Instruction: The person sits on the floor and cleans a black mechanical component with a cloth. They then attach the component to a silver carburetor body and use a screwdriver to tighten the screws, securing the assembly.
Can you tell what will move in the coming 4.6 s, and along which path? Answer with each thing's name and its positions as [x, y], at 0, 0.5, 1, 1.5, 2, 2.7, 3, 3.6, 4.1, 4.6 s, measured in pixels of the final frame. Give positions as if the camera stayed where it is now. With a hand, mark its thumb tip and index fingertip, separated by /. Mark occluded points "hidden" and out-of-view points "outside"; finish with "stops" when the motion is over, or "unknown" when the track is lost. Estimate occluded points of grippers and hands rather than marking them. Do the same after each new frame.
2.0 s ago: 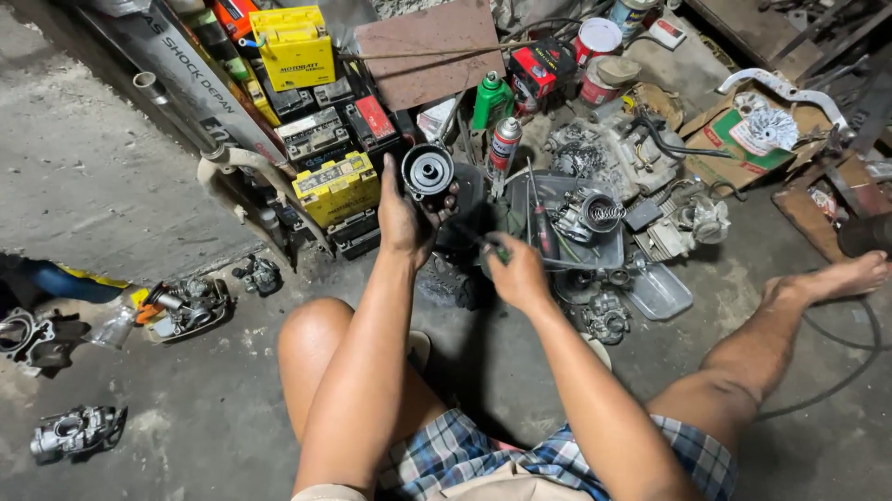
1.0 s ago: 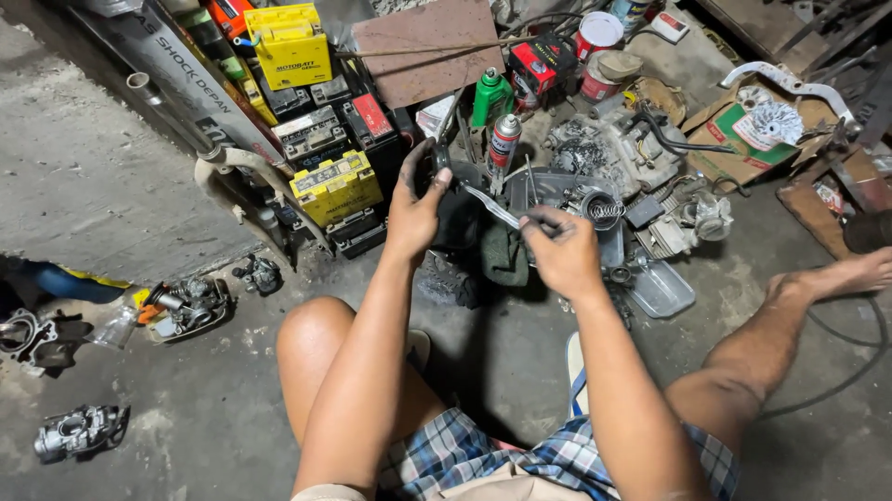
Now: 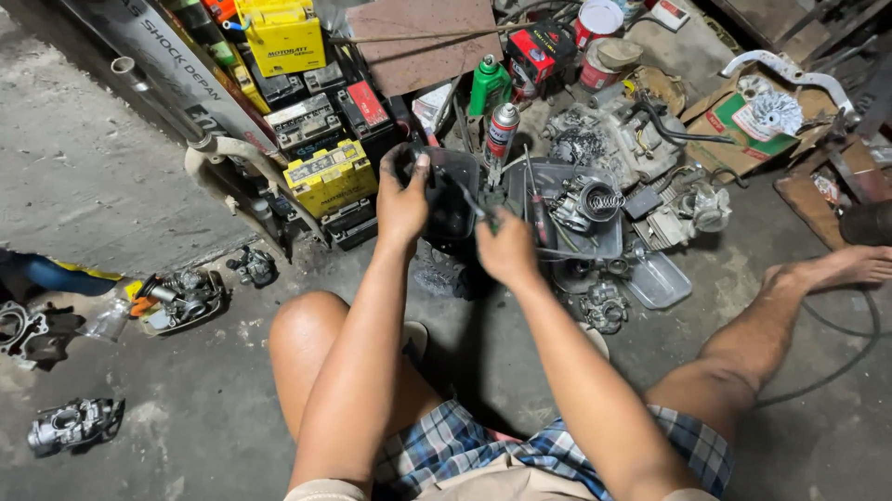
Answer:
round black carburetor cap: [425, 177] [421, 168] [437, 171] [450, 175] [476, 171] [488, 159] [482, 163] [492, 176] [511, 183] [515, 169]
green-handled cleaning brush: [471, 203] [452, 222] [452, 222] [452, 222] hidden hidden hidden hidden hidden hidden
dark green cloth: [493, 212] [493, 212] [494, 242] [503, 243] [521, 193] [520, 178] [503, 188] [513, 206] [527, 207] [527, 199]
left hand: [422, 153]/[403, 144] [422, 151]/[412, 148] [430, 156]/[426, 152] [448, 156]/[443, 153] [468, 159]/[466, 146] [484, 160]/[488, 133] [482, 168]/[486, 141] [495, 189]/[495, 149] [519, 207]/[515, 151] [516, 173]/[503, 145]
right hand: [479, 225]/[490, 215] [477, 232]/[490, 216] [495, 216]/[500, 184] [498, 203]/[504, 192] [539, 156]/[545, 144] [504, 167]/[510, 148] [499, 172]/[498, 156] [518, 171]/[514, 162] [534, 181]/[530, 168] [532, 162]/[531, 150]

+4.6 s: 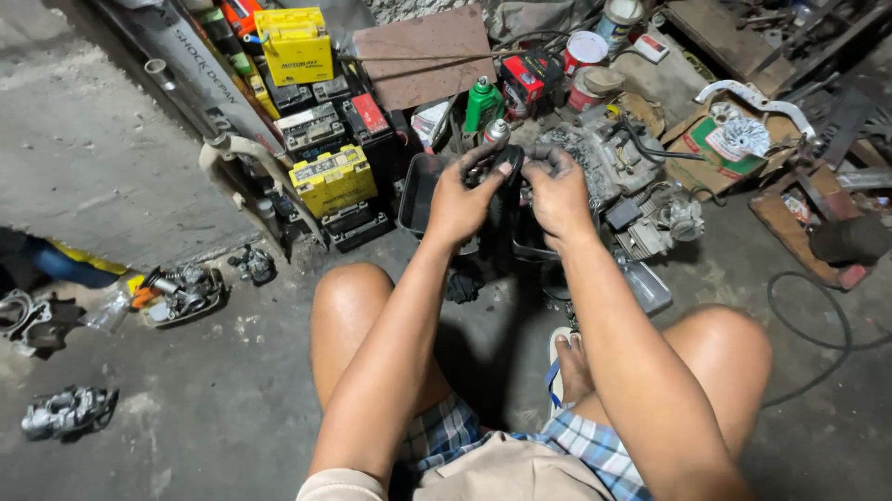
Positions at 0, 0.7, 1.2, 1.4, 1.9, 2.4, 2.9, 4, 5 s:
round black carburetor cap: [509, 168] [496, 167] [493, 159] [495, 153] [496, 155] [501, 157] [512, 155] stops
dark green cloth: [520, 198] [516, 193] [510, 177] [511, 172] [512, 174] [516, 178] [527, 173] stops
left hand: [510, 171]/[499, 147] [505, 161]/[491, 151] [502, 147]/[490, 147] [502, 148]/[492, 148] [499, 148]/[484, 139] [494, 145]/[491, 133] [514, 155]/[500, 163] [507, 165]/[505, 127] [499, 136]/[483, 143]
right hand: [525, 164]/[524, 153] [517, 157]/[515, 147] [513, 154]/[511, 142] [511, 149]/[512, 139] [513, 149]/[510, 140] [522, 157]/[516, 146] [526, 162]/[520, 146] [524, 149]/[523, 140] [530, 145]/[529, 137]

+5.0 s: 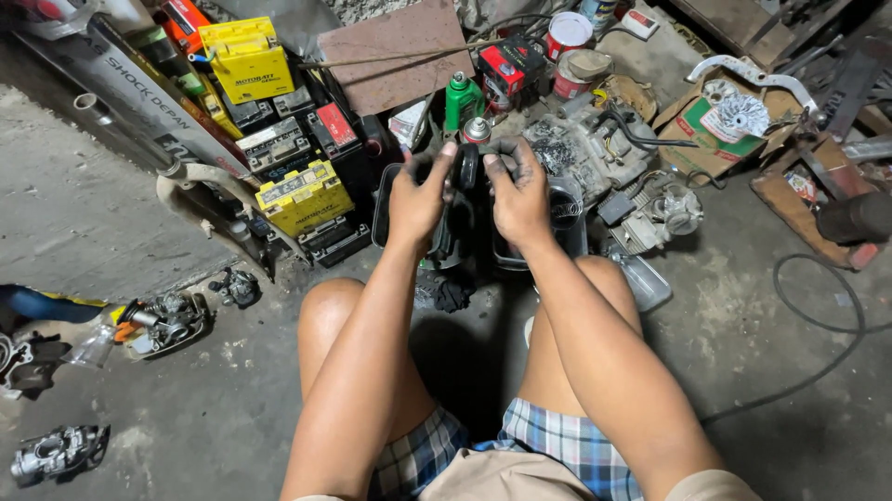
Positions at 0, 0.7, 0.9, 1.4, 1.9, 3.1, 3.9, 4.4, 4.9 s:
round black carburetor cap: [466, 167] [473, 162] [473, 165] [469, 166] [474, 168] [467, 170] [475, 167] stops
left hand: [453, 153]/[442, 158] [450, 145]/[452, 149] [469, 156]/[460, 155] [452, 149]/[445, 142] [469, 184]/[466, 140] [468, 147]/[455, 170] [454, 141]/[455, 164] [475, 166]/[468, 132] [488, 181]/[473, 144]

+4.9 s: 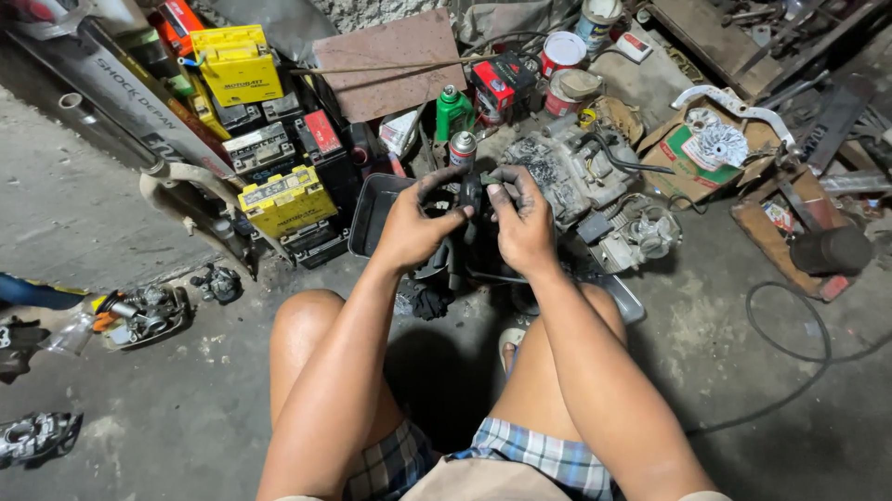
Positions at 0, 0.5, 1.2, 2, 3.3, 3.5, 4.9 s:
round black carburetor cap: [470, 193] [465, 199] [463, 194] [470, 194] [455, 179] stops
dark green cloth: [486, 218] [483, 215] [485, 215] [487, 215] [498, 204] [491, 209] [501, 208]
left hand: [474, 209]/[462, 171] [468, 190]/[458, 188] [469, 205]/[457, 188] [463, 219]/[461, 170] [431, 190]/[437, 156] [434, 184]/[436, 151] [426, 182]/[431, 152]
right hand: [493, 186]/[489, 179] [488, 190]/[484, 184] [491, 187]/[487, 179] [494, 186]/[488, 178] [517, 171]/[522, 162] [499, 182]/[503, 171] [524, 166]/[533, 159]

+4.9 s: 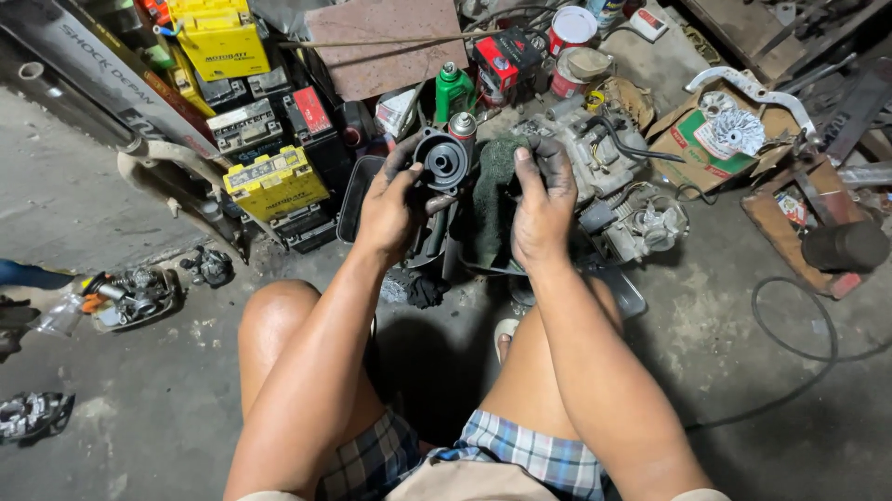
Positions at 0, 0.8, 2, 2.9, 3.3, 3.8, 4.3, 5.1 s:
round black carburetor cap: [440, 161] [443, 161] [435, 147] [424, 162] [424, 171] [430, 150] [446, 168] [449, 164]
dark green cloth: [493, 195] [485, 197] [479, 185] [461, 182] [454, 186] [457, 194] [467, 198] [478, 200]
left hand: [416, 167]/[421, 134] [419, 159]/[421, 129] [406, 151]/[408, 129] [417, 162]/[407, 140] [411, 160]/[415, 136] [437, 161]/[414, 130] [469, 194]/[447, 135] [443, 180]/[426, 144]
right hand: [519, 150]/[528, 143] [498, 160]/[492, 148] [499, 147]/[498, 135] [453, 167]/[460, 145] [447, 170]/[447, 161] [454, 169]/[453, 157] [467, 161]/[467, 148] [471, 165]/[471, 156]

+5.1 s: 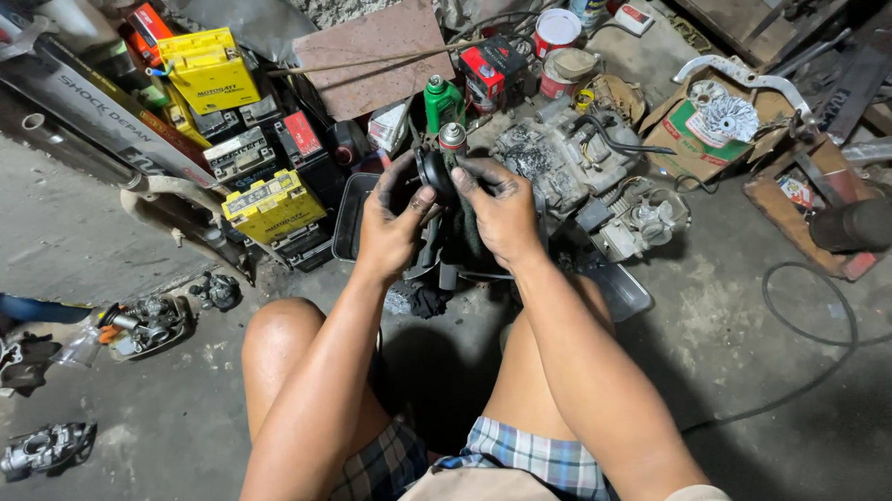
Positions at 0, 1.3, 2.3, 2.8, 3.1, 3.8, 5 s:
round black carburetor cap: [433, 175] [439, 169] [426, 170] [421, 171] [430, 179] [417, 197] [423, 195]
dark green cloth: [464, 209] [465, 214] [471, 207] [462, 208] [459, 213] [443, 209] [448, 220]
left hand: [428, 192]/[410, 157] [437, 192]/[409, 151] [416, 174]/[404, 150] [432, 182]/[405, 145] [439, 195]/[427, 161] [436, 203]/[426, 178] [439, 205]/[434, 188]
right hand: [454, 175]/[454, 167] [462, 166]/[463, 157] [469, 165]/[477, 152] [464, 165]/[470, 154] [458, 168]/[459, 162] [439, 195]/[431, 181] [443, 182]/[437, 170]

